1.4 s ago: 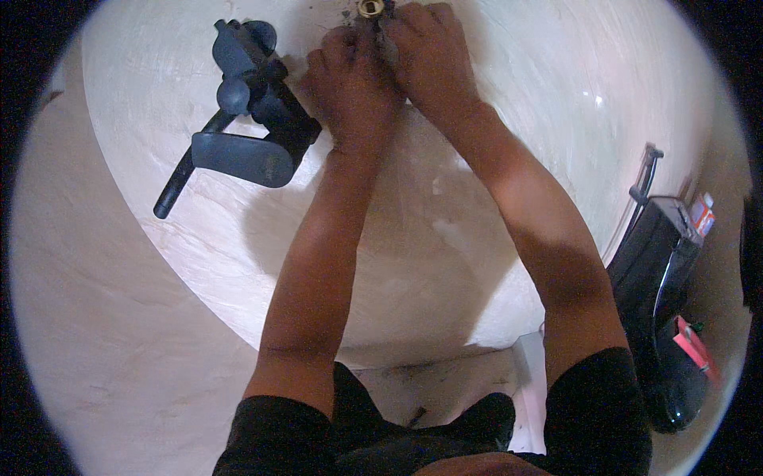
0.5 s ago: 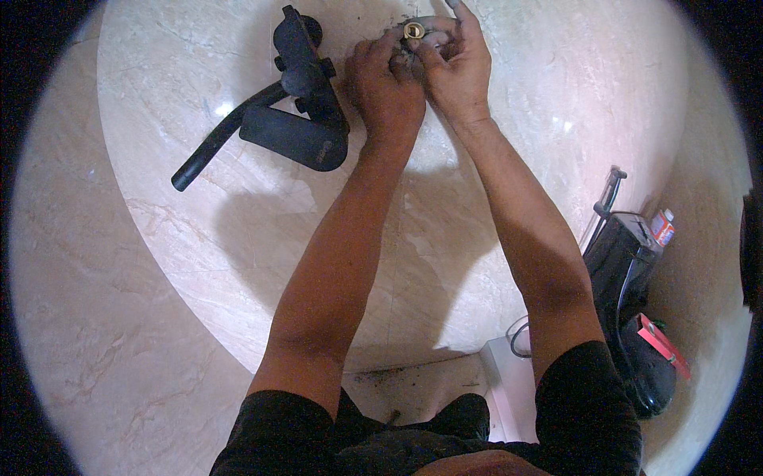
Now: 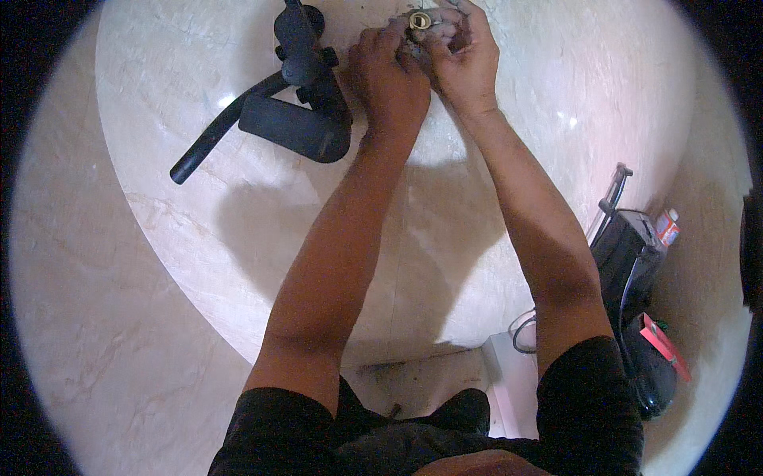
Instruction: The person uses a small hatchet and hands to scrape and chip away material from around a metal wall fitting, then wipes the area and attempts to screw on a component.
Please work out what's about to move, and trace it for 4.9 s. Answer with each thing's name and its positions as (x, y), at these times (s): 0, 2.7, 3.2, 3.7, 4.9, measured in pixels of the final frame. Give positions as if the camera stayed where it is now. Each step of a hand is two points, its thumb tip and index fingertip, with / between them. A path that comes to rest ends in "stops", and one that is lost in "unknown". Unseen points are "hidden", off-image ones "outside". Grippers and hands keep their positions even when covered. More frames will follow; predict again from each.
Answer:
right hand: (431, 29)/outside (481, 388)/(485, 385) (479, 384)/(483, 383) (476, 368)/(477, 365) outside

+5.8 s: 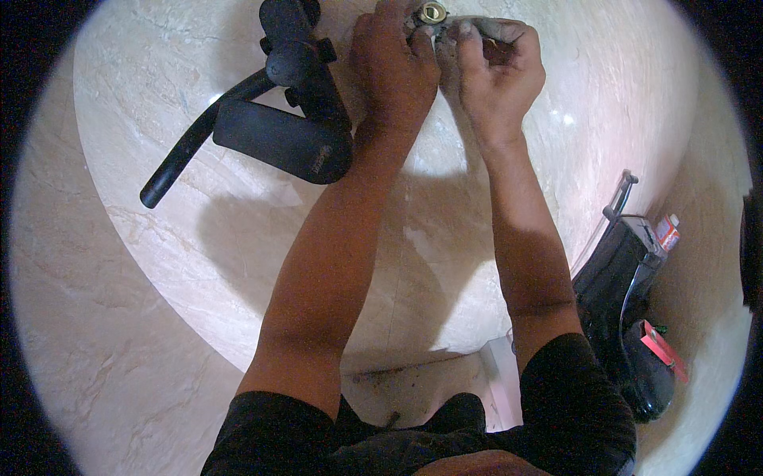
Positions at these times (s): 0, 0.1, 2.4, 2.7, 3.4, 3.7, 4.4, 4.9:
small hatchet with wooden handle: hidden hidden outside (457, 473) (525, 371) (485, 201) (451, 89) (449, 88)
short dark nail: (451, 32) hidden hidden hidden (420, 23) (388, 27) (405, 24) (402, 25)
right hand: (465, 27)/(482, 25) (454, 29)/(470, 27) outside outside (506, 392)/(512, 381) (471, 236)/(491, 191) (425, 115)/(453, 74) (426, 122)/(459, 76)

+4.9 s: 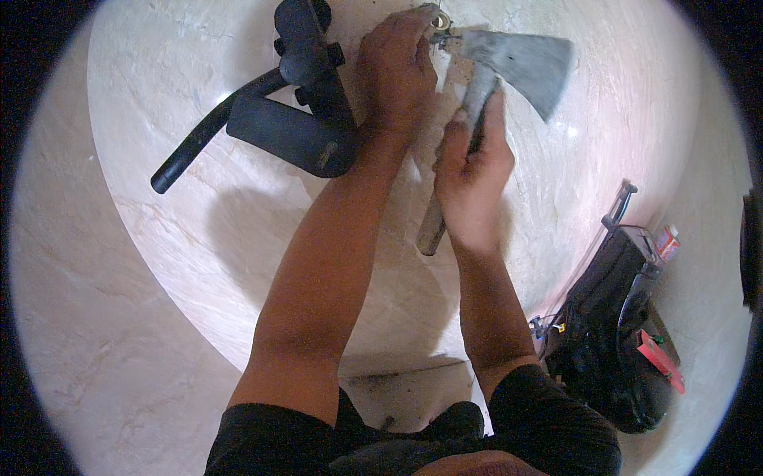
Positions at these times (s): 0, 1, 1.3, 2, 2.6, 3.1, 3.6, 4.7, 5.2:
small hatchet with wooden handle: (483, 95) (483, 103) (480, 95) (512, 105) (490, 92) (510, 97) (493, 96) (484, 100) (480, 95)
left hand: (419, 31)/(429, 12) (424, 38)/(423, 14) (431, 36)/(427, 12) (429, 38)/(427, 19) (426, 35)/(424, 16) (421, 32)/(426, 14) (420, 33)/(427, 12) (433, 35)/(432, 13) (439, 33)/(431, 11)
right hand: (467, 123)/(495, 86) (469, 130)/(490, 95) (465, 117)/(481, 86) (479, 122)/(493, 88) (471, 117)/(488, 81) (476, 117)/(497, 83) (468, 119)/(493, 85) (448, 125)/(470, 89) (448, 121)/(470, 88)

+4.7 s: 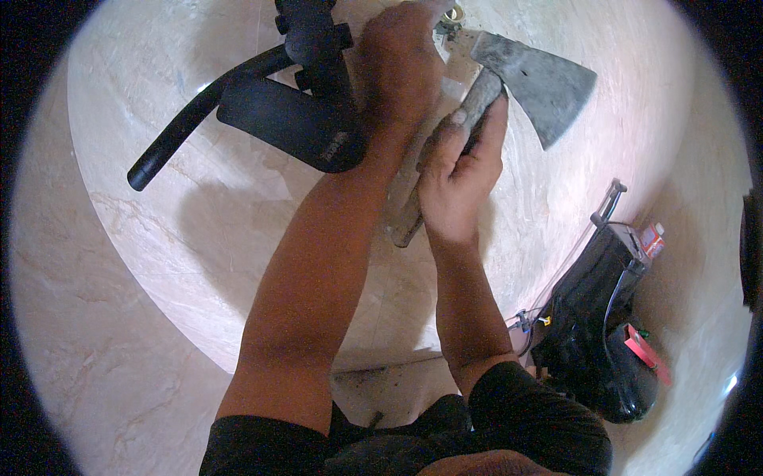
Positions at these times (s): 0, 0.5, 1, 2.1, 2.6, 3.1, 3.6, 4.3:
small hatchet with wooden handle: (489, 93) (485, 87) (480, 86) (477, 83) (471, 86) (462, 77) (457, 78) (474, 89)
left hand: (445, 22)/(445, 0) (452, 21)/outside (450, 23)/outside (429, 12)/outside (426, 11)/outside (425, 13)/outside (428, 8)/outside (421, 17)/outside

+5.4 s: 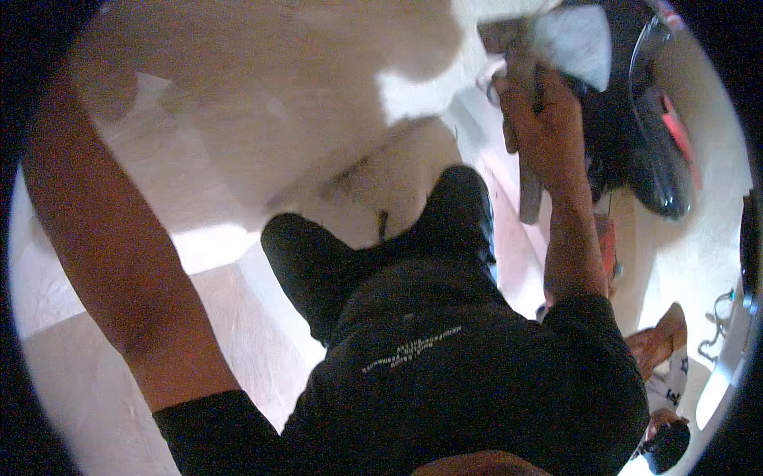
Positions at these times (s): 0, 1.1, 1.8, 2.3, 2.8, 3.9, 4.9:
small hatchet with wooden handle: (536, 77) (460, 236) (470, 172) (477, 32) hidden hidden hidden
left hand: (161, 7)/outside (449, 150)/(441, 146) (421, 173)/(422, 167) unknown
right hand: (504, 89)/(512, 90) (452, 250)/(457, 249) (476, 182)/(476, 177) (462, 45)/(443, 21) unknown

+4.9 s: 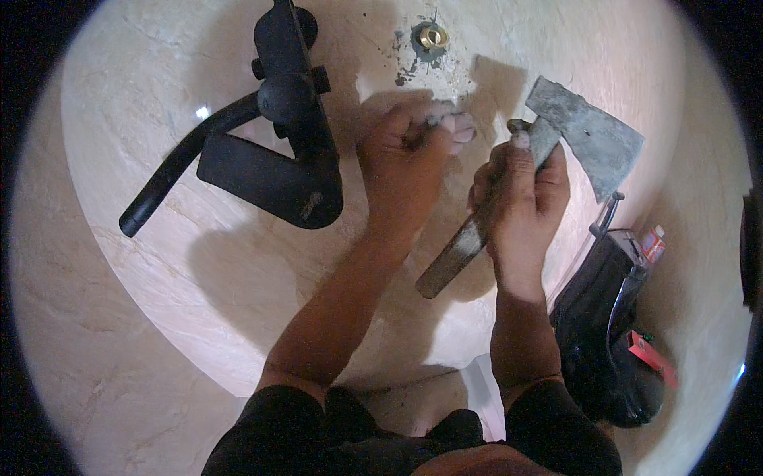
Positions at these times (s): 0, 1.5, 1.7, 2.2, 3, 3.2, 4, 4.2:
small hatchet with wooden handle: (542, 149) (517, 227) (507, 227) (502, 199) (500, 120) (489, 112) (487, 112) (546, 158)
long steel nail: hidden (425, 42) (414, 37) (430, 45) (444, 50) (438, 48) (416, 43) (411, 42)
left hand: (449, 125)/(451, 107) (417, 49)/(427, 43) (408, 45)/(420, 39) (416, 48)/(426, 36) (421, 63)/(443, 41) (416, 64)/(437, 42) (419, 58)/(432, 43) (403, 53)/(409, 43)
right hand: (519, 140)/(513, 136) (505, 224)/(492, 216) (499, 228)/(482, 221) (490, 206)/(481, 199) (480, 120)/(482, 102) (468, 120)/(473, 111) (472, 119)/(474, 116) (519, 150)/(514, 139)

